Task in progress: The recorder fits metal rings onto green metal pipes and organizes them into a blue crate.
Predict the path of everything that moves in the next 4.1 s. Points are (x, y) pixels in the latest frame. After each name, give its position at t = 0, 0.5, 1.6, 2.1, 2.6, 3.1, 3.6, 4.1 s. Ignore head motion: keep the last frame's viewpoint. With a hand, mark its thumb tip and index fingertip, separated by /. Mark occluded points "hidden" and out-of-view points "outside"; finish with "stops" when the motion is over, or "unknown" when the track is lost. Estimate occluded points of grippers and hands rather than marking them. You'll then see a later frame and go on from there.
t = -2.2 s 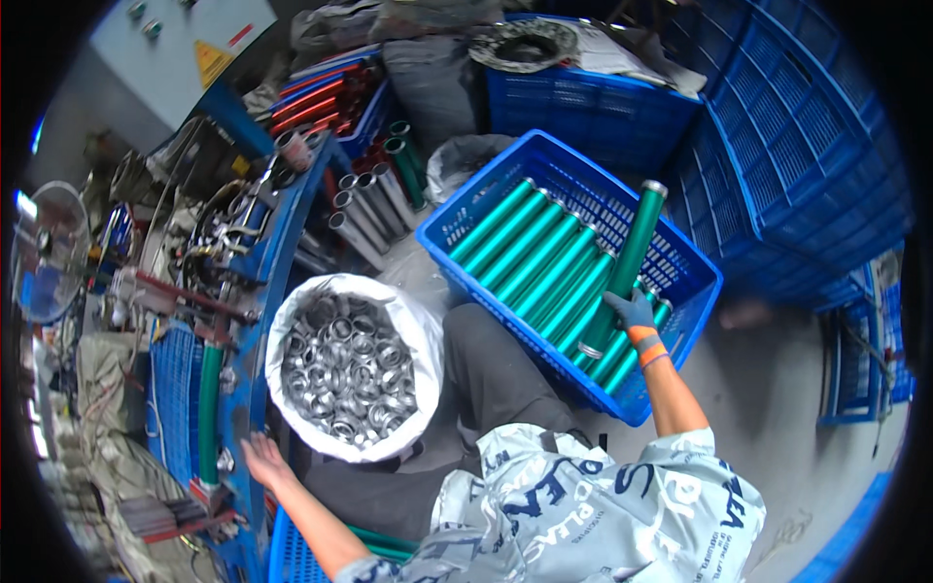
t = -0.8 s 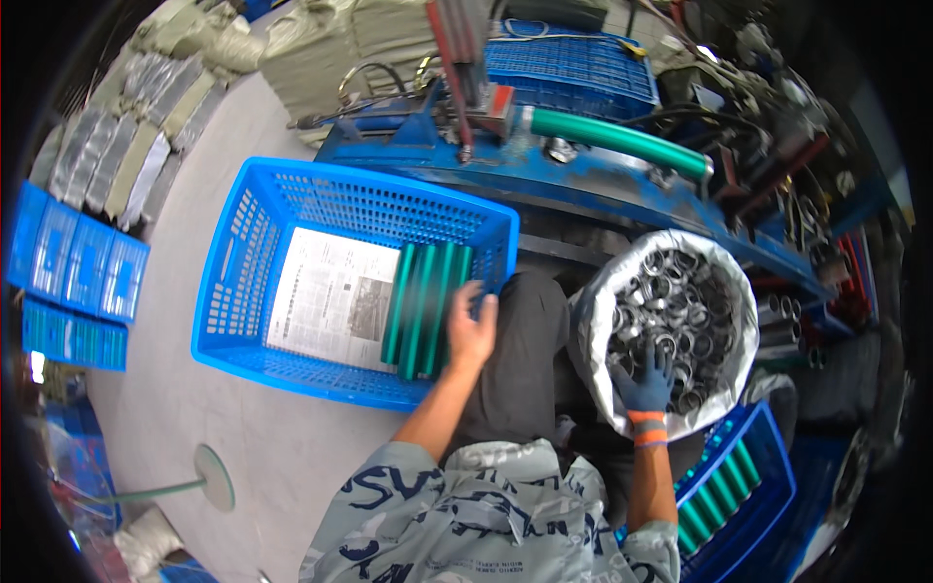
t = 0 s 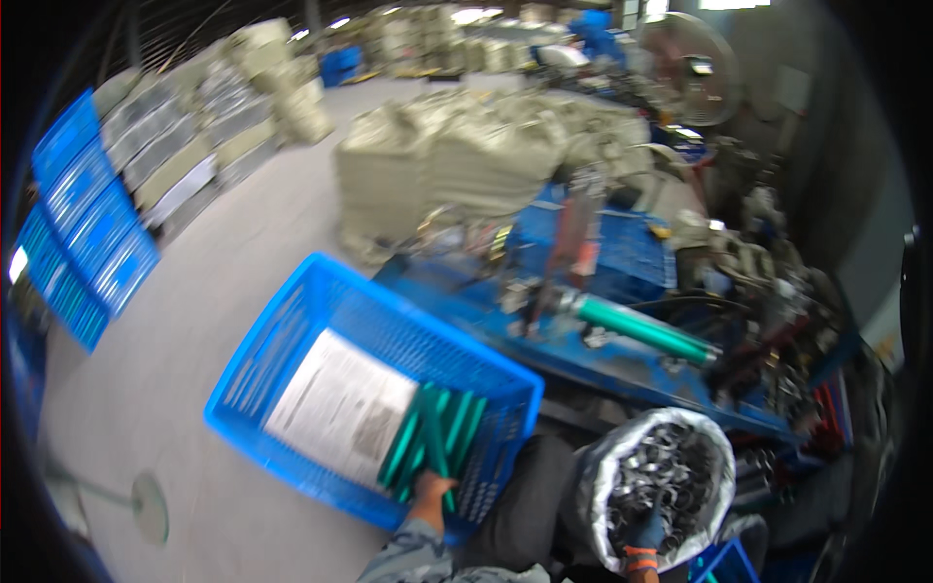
green metal pipe: (433, 442) (454, 437) (649, 489) (701, 445) (666, 503) (645, 506) (647, 508) (634, 502)
silver metal ring: hidden hidden hidden (717, 529) (714, 531) (711, 531) (700, 526) (592, 441)
silver metal ring: hidden hidden hidden (709, 566) (707, 568) (710, 566) (704, 560) (698, 537)
left hand: (461, 482)/(438, 472) (487, 452)/(451, 433) (614, 503)/(638, 476) (652, 487)/(671, 447) (629, 514)/(662, 487) (615, 510)/(650, 486) (612, 516)/(644, 493) (629, 494)/(625, 470)
right hand: (637, 516)/(656, 498) (632, 521)/(649, 513) (652, 541)/(658, 534) (732, 543)/(722, 516) (704, 550)/(719, 511) (711, 545)/(719, 510) (709, 534)/(706, 518) (697, 551)/(691, 532)

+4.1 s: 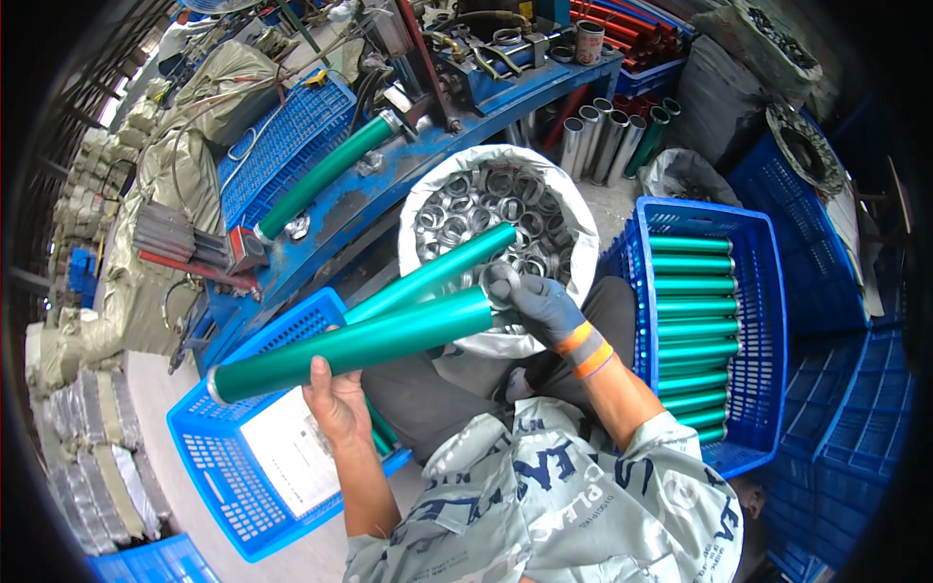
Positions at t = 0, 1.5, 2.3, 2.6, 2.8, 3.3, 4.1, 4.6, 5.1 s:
green metal pipe: (324, 175) (324, 175) (298, 167) (506, 13) (647, 106) (672, 186) (739, 408) (714, 395) (696, 352)
green metal pipe: (354, 347) (313, 329) (277, 321) (317, 214) (304, 179) (315, 178) (328, 173) stops
green metal pipe: (429, 277) (429, 277) (429, 277) (429, 277) (429, 277) (429, 277) (429, 277) (449, 272) (409, 264)
silver metal ring: (214, 385) (214, 385) (184, 394) (183, 269) (207, 242) (228, 234) (246, 241) stops
silver metal ring: (499, 284) (326, 246) (293, 233) (374, 131) (362, 111) (376, 116) (382, 124) stops
left hand: (317, 359)/(314, 336) (285, 351)/(292, 331) (260, 347)/(270, 331) (293, 226)/(305, 218) (292, 176)/(304, 180) (301, 175)/(318, 185) (441, 230)/(428, 213) (424, 302)/(418, 266) (411, 327)/(385, 289)
right hand: (511, 300)/(491, 285) (395, 284)/(378, 234) (330, 159)/(316, 134) (468, 111)/(481, 66) (615, 209)/(601, 181) (657, 266)/(654, 245) (714, 409)/(719, 407) (681, 394)/(688, 388) (691, 347)/(694, 354)

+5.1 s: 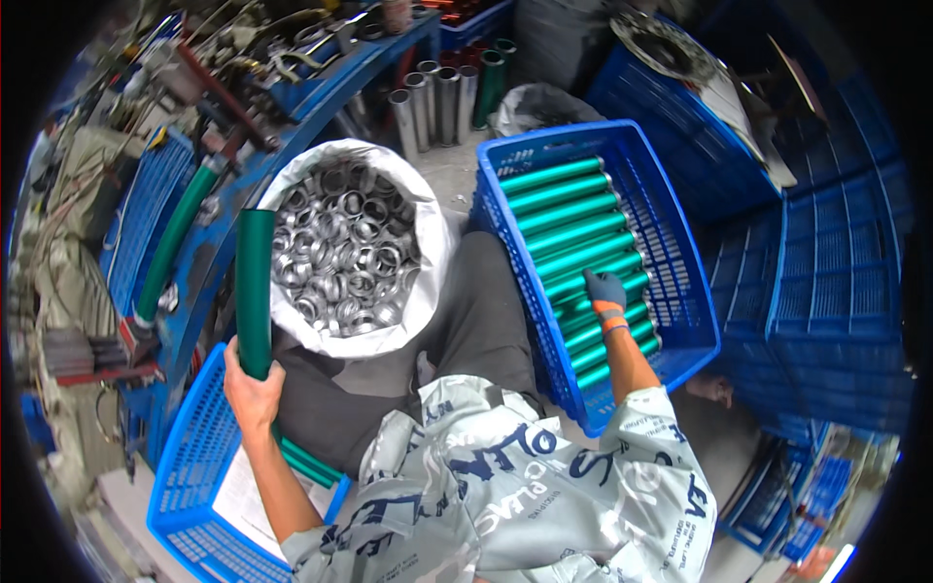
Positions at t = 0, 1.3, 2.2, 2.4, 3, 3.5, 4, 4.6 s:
green metal pipe: (255, 303) (268, 380) (273, 419) (274, 416) (208, 426) (249, 410) (238, 411) (209, 433)
silver metal ring: hidden (267, 314) (269, 348) (272, 344) (117, 400) (177, 499) (170, 498) (186, 513)
silver metal ring: hidden (358, 300) (350, 338) (353, 339) (342, 301) (309, 324) (286, 321) (178, 360)
left hand: (275, 363)/(241, 336) (253, 429)/(220, 399) (261, 458)/(234, 416) (262, 453)/(235, 410) (237, 436)/(212, 415) (215, 441)/(217, 417) (213, 435)/(214, 413) (194, 464)/(198, 440)
right hand: (581, 274)/(588, 279) (327, 280)/(299, 280) (311, 349)/(287, 305) (311, 345)/(290, 307) (334, 301)/(342, 302) (322, 341)/(305, 308) (298, 341)/(285, 303) (174, 224)/(161, 211)

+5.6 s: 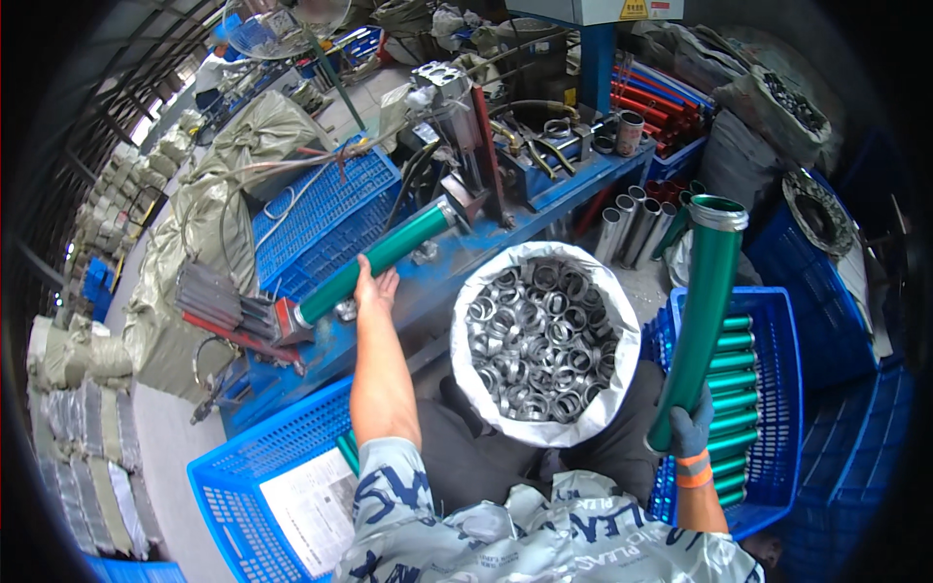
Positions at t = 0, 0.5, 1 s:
green metal pipe: (701, 324) (713, 358) (736, 505)
silver metal ring: (719, 214) (742, 245) (788, 485)
silver metal ring: (655, 445) (663, 471) (679, 519)
left hand: (358, 253)/(375, 262) (384, 345)/(379, 339) (400, 377)/(392, 372)
right hand: (672, 412)/(682, 371) (689, 422)/(700, 399) (725, 497)/(718, 512)

